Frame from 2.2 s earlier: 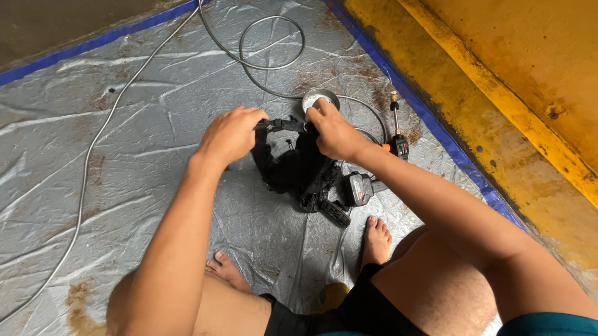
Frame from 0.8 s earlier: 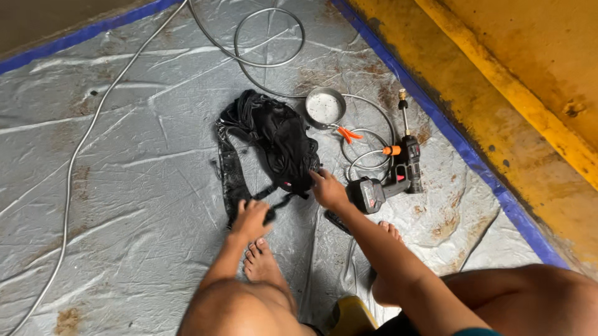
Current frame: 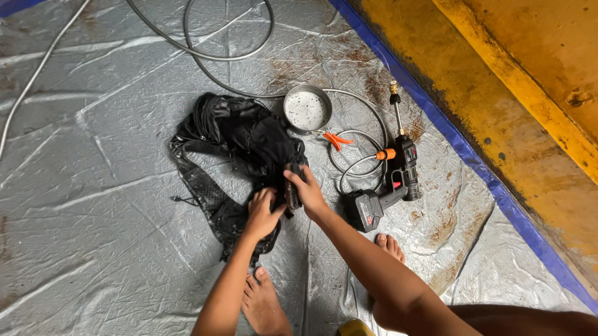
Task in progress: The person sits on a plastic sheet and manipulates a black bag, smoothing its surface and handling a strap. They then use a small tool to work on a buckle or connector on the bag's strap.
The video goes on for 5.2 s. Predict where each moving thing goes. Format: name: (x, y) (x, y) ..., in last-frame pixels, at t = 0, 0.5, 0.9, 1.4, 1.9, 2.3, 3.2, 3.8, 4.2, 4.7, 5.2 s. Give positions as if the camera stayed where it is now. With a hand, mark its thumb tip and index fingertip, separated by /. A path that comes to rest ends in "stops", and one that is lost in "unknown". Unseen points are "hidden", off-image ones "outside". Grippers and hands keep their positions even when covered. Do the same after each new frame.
small scrub brush: (292, 189) (298, 130) (302, 109) (267, 222) (266, 239) (283, 212) (274, 221) (282, 208) (280, 220) (272, 227) (276, 220)
left hand: (287, 208)/(276, 202) (278, 215)/(272, 212) (275, 213)/(273, 208) (272, 226)/(274, 219) (245, 219)/(267, 207) (246, 215)/(266, 208) (277, 225)/(276, 215) (274, 226)/(276, 217) (271, 221)/(275, 224) (253, 224)/(263, 217) (264, 231)/(281, 233)
right hand: (284, 173)/(289, 172) (297, 133)/(293, 121) (298, 119)/(299, 106) (277, 233)/(270, 220) (277, 243)/(267, 234) (288, 220)/(283, 202) (283, 229)/(274, 219) (287, 215)/(281, 201) (283, 230)/(283, 207) (281, 232)/(274, 216) (284, 227)/(278, 208)

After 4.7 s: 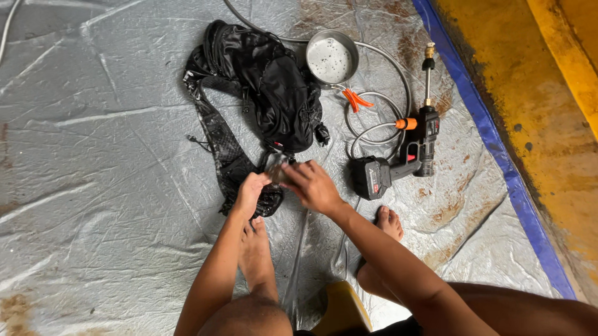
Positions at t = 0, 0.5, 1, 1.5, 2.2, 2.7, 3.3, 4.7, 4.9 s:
small scrub brush: (281, 175) (286, 168) (313, 162) (302, 165) (304, 157) (286, 164) (279, 166) (303, 161) (311, 158)
left hand: (260, 175)/(270, 170) (271, 181)/(287, 186) (269, 173)/(270, 168) (287, 179)/(286, 165) (279, 168)/(281, 169) (274, 172)/(277, 170) (274, 194)/(275, 175) (280, 175)/(272, 166) (279, 171)/(268, 164)
right hand: (287, 185)/(283, 168) (291, 181)/(288, 160) (313, 167)/(320, 154) (300, 176)/(305, 156) (306, 164)/(308, 149) (291, 173)/(284, 158) (287, 180)/(279, 166) (304, 171)/(305, 152) (311, 166)/(314, 152)

